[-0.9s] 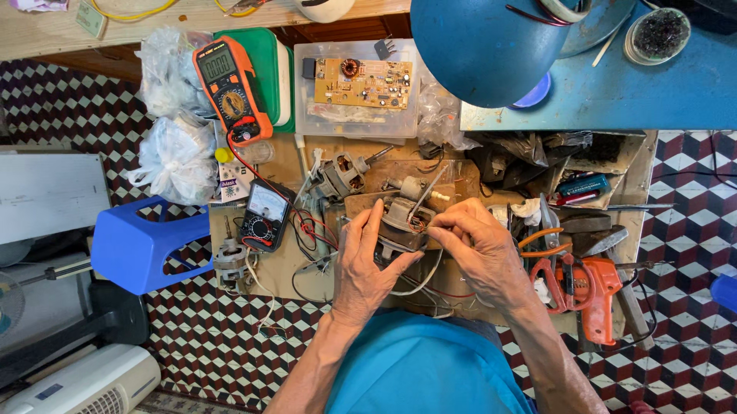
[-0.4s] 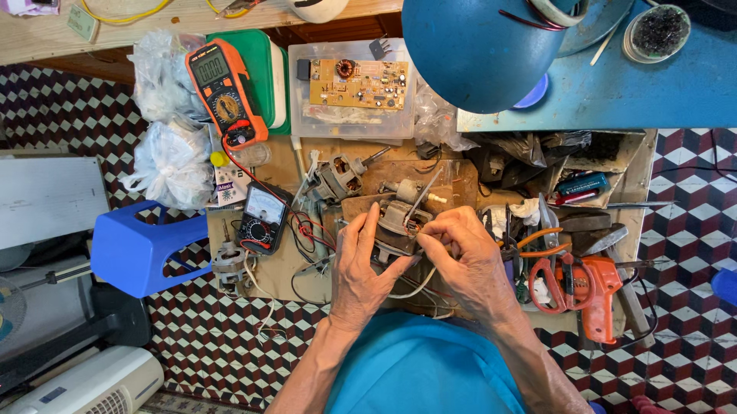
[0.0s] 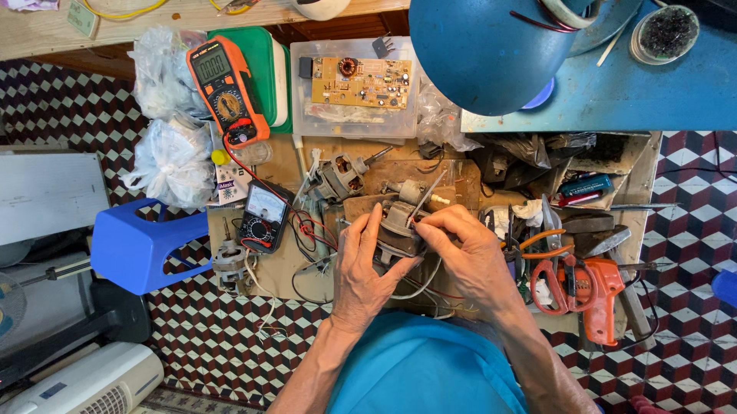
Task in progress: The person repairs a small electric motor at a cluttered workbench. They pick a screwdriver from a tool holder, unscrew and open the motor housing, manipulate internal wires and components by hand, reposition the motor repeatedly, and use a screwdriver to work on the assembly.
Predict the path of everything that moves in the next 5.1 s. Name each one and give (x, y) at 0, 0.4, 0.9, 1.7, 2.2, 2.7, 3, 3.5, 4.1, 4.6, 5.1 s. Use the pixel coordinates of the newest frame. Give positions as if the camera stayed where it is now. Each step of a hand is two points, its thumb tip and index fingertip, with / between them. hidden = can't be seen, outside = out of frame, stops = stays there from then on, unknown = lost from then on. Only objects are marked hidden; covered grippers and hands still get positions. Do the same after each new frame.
small grey electric motor with white cord: (400, 231) (400, 231) (397, 231) (393, 229) (397, 230) (397, 230) (396, 230) (394, 231) (392, 247) stops
left hand: (414, 262)/(377, 206) (415, 262)/(376, 206) (410, 263)/(372, 207) (406, 259)/(370, 207) (413, 258)/(371, 206) (412, 259)/(369, 206) (412, 258)/(369, 207) (408, 254)/(370, 206) (417, 212)/(424, 194) (411, 212)/(414, 204) (408, 188)/(411, 188)
right hand: (423, 230)/(422, 225) (429, 228)/(425, 209) (413, 230)/(417, 220) (418, 223)/(420, 219) (426, 232)/(440, 204) (425, 230)/(432, 227) (426, 230)/(433, 228) (428, 207)/(436, 200) (418, 241)/(424, 223) (415, 253)/(417, 234) (414, 243)/(423, 220)

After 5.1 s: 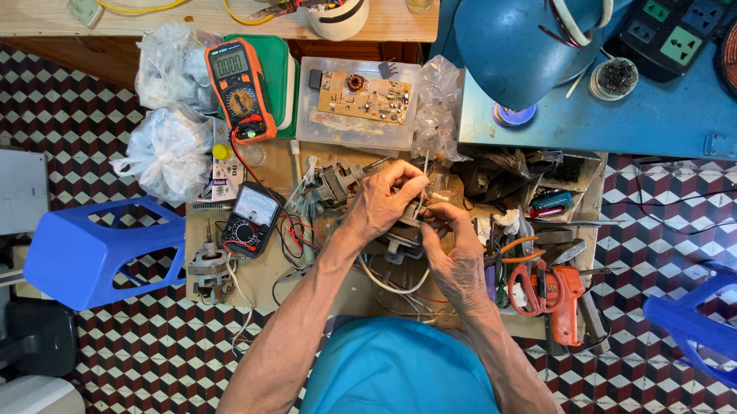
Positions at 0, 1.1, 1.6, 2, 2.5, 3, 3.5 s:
small grey electric motor with white cord: (405, 231) (407, 237) (425, 243) (421, 250) (413, 251) (404, 244) (405, 243)
orange-handled cutting pliers: (524, 248) (524, 248) (524, 248) (521, 256) (534, 239) (466, 241) (458, 242)
left hand: (427, 175)/(426, 178) (437, 177)/(439, 179) (435, 206)/(432, 200) (430, 225)/(427, 219) (434, 220)/(433, 217) (429, 208)/(431, 202) (425, 208)/(428, 202)
right hand: (423, 229)/(433, 208) (421, 230)/(430, 206) (473, 288)/(480, 272) (524, 283)/(532, 256) (539, 264)/(553, 261) (461, 266)/(464, 269) (461, 261)/(469, 267)

